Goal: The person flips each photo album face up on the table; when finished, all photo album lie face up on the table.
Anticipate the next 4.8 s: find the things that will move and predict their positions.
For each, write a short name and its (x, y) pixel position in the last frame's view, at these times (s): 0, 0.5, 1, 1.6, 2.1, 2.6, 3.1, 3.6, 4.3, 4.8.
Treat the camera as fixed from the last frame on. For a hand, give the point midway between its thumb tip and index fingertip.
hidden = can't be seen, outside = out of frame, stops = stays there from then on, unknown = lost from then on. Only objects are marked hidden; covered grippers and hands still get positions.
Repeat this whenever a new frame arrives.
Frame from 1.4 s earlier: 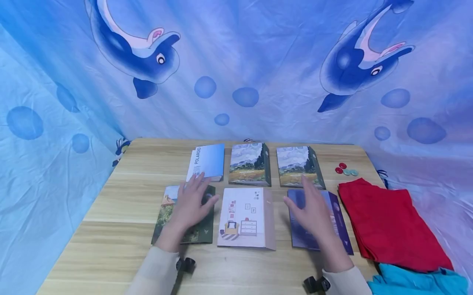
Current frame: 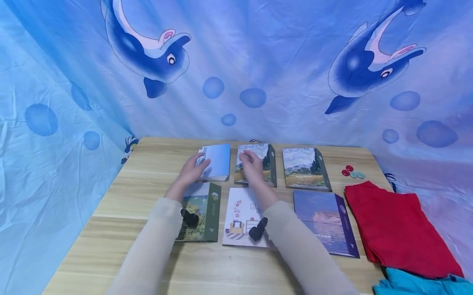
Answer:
small blue Polaroid album: (214, 161) (214, 161) (217, 158) (223, 150) (220, 150) (212, 153) (209, 160) stops
left hand: (201, 156) (200, 161) (206, 159) (215, 151) (210, 152) (196, 150) (190, 160) (193, 155) (227, 163) (236, 164)
right hand: (237, 152) (221, 166) (223, 161) (221, 158) (218, 155) (211, 163) (215, 164) (226, 160) (255, 156) (269, 161)

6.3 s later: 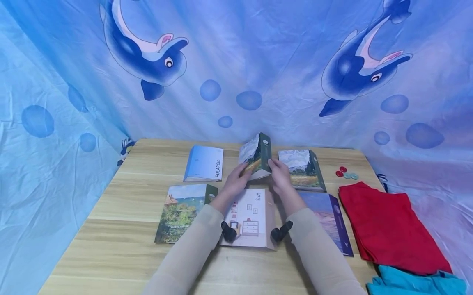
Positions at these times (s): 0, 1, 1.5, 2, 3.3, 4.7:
wheat field painting album: (256, 157) (248, 156) (248, 160) (251, 163) stops
left hand: (245, 165) (238, 155) (231, 162) (234, 163) (283, 163) (297, 166)
right hand: (266, 159) (255, 160) (259, 166) (259, 168) (314, 160) (319, 158)

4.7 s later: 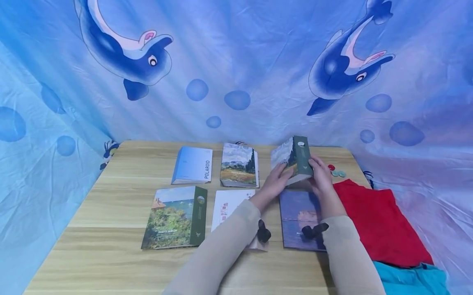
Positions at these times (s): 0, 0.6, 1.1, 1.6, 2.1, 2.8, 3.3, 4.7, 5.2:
wheat field painting album: (292, 161) (283, 157) (277, 161) (288, 167) stops
green coastal garden album: (175, 217) (175, 217) (175, 217) (175, 217) (175, 217) (175, 217) (175, 217) (187, 216) (191, 215)
left hand: (286, 165) (279, 154) (267, 157) (274, 167) (261, 165) (236, 178) (201, 190) (166, 210) (179, 210)
right hand: (307, 157) (290, 155) (287, 165) (301, 165) (293, 163) (271, 177) (247, 186) (205, 209) (209, 207)

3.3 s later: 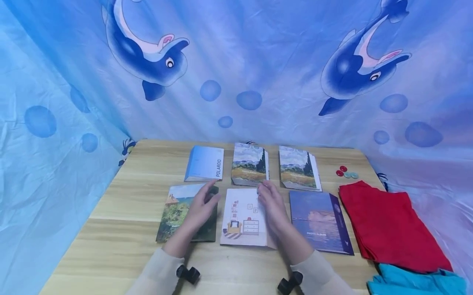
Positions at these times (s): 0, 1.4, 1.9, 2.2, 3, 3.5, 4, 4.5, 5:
green coastal garden album: (188, 213) (199, 212) (203, 211) (210, 205) (200, 201) (194, 202) (197, 206) (195, 206) (191, 206)
left hand: (213, 188) (179, 205) (191, 206) (197, 201) (187, 196) (172, 198) (173, 198) (179, 190) (216, 190)
right hand: (257, 184) (216, 206) (220, 204) (215, 199) (207, 197) (211, 200) (211, 203) (216, 198) (250, 186)

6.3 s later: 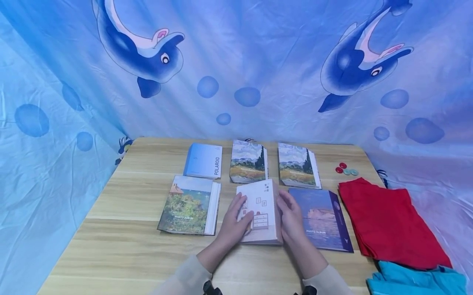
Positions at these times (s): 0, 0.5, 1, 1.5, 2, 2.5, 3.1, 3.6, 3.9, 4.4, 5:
pink illustrated room album: (259, 211) (262, 210) (269, 207) (243, 205) (247, 210) stops
purple seaside cliff album: (319, 219) (319, 219) (319, 219) (319, 219) (319, 219) (319, 219) (319, 219) (316, 219) (302, 217) (304, 216) (315, 210)
left hand: (245, 205) (250, 204) (257, 198) (230, 191) (229, 198) (245, 195) (280, 202) (295, 209) (286, 208) (293, 212) (304, 207)
right hand: (275, 196) (277, 197) (278, 191) (255, 204) (263, 202) (280, 195) (318, 196) (329, 204) (320, 207) (325, 208) (328, 199)

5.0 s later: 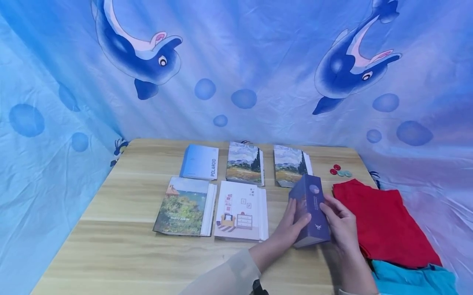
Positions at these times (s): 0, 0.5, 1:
purple seaside cliff album: (310, 210) (301, 207) (293, 208)
left hand: (299, 207) (291, 202) (276, 205)
right hand: (322, 198) (307, 204) (304, 204)

